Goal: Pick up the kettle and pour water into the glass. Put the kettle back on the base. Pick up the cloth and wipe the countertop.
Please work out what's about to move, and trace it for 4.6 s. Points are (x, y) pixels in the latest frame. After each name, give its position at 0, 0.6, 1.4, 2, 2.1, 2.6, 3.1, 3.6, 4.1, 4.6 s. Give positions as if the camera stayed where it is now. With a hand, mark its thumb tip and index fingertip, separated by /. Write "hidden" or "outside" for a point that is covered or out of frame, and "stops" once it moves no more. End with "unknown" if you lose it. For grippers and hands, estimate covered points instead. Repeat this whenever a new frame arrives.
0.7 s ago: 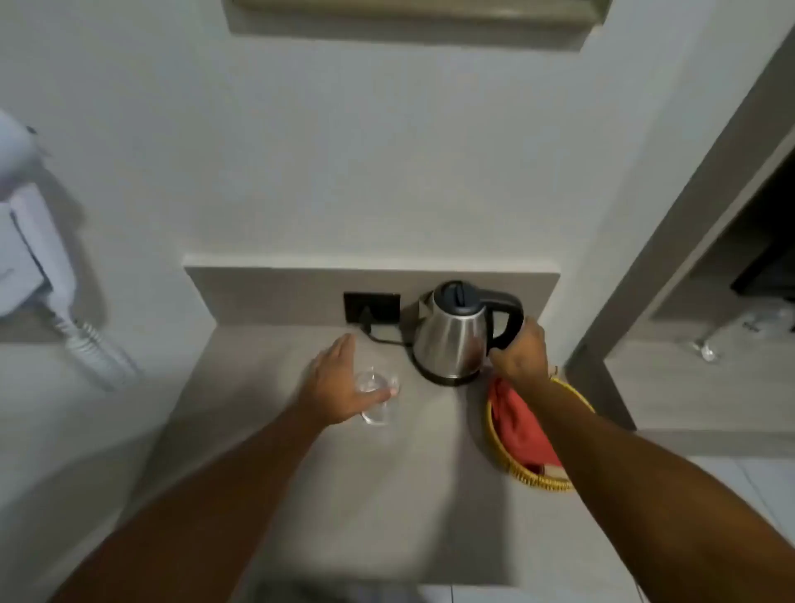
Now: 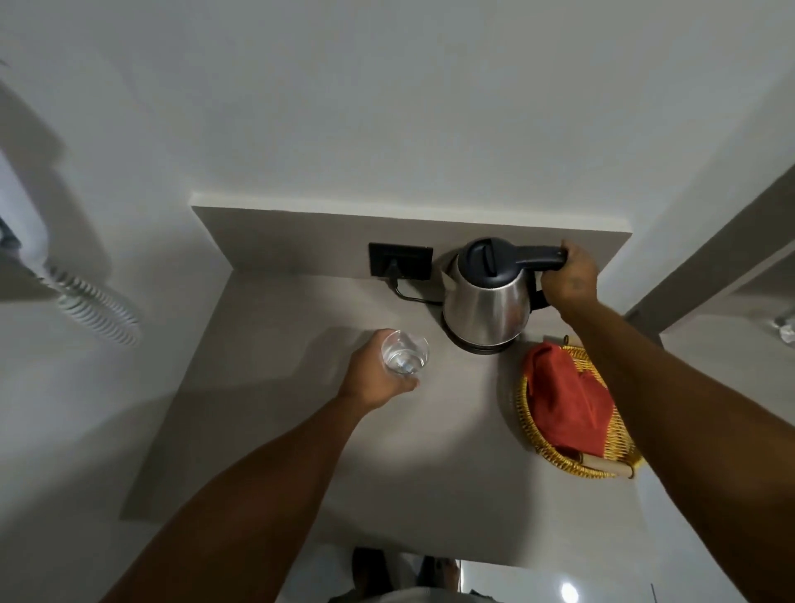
stainless steel electric kettle: (487, 296) (454, 292) (454, 268) (454, 276) (455, 278) (482, 300) (482, 295) (492, 294) stops
red cloth: (568, 400) (568, 400) (568, 400) (568, 400) (568, 400) (568, 400) (568, 400) (568, 400) (552, 384) (441, 385)
left hand: (419, 387)/(401, 341) (416, 386)/(403, 342) (418, 385)/(400, 339) (418, 384)/(401, 340) (417, 385)/(402, 341) (418, 388)/(403, 342) (416, 389)/(404, 340) (421, 389)/(407, 338) (407, 405)/(375, 353) (414, 406)/(383, 347)
right hand: (548, 270)/(543, 261) (442, 262)/(438, 255) (427, 243)/(423, 236) (431, 246)/(425, 236) (436, 248)/(430, 239) (530, 272)/(521, 256) (545, 275)/(540, 265) (551, 301)/(589, 278) (534, 390)/(554, 361) (448, 393)/(460, 366)

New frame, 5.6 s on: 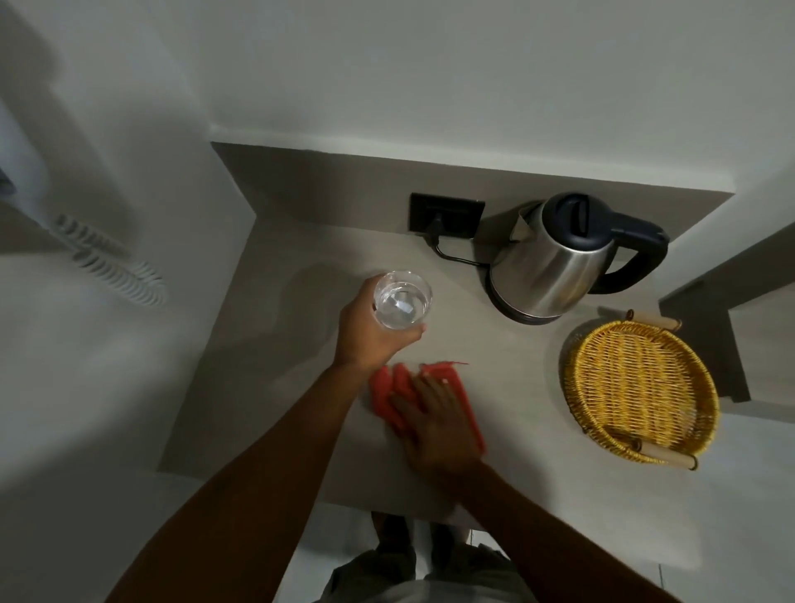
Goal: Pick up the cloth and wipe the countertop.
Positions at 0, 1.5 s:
clear drinking glass: (401, 301) (429, 330)
red cloth: (425, 398) (591, 342)
left hand: (426, 328)/(396, 280) (448, 363)/(427, 311)
right hand: (397, 432)/(393, 393) (586, 341)/(601, 316)

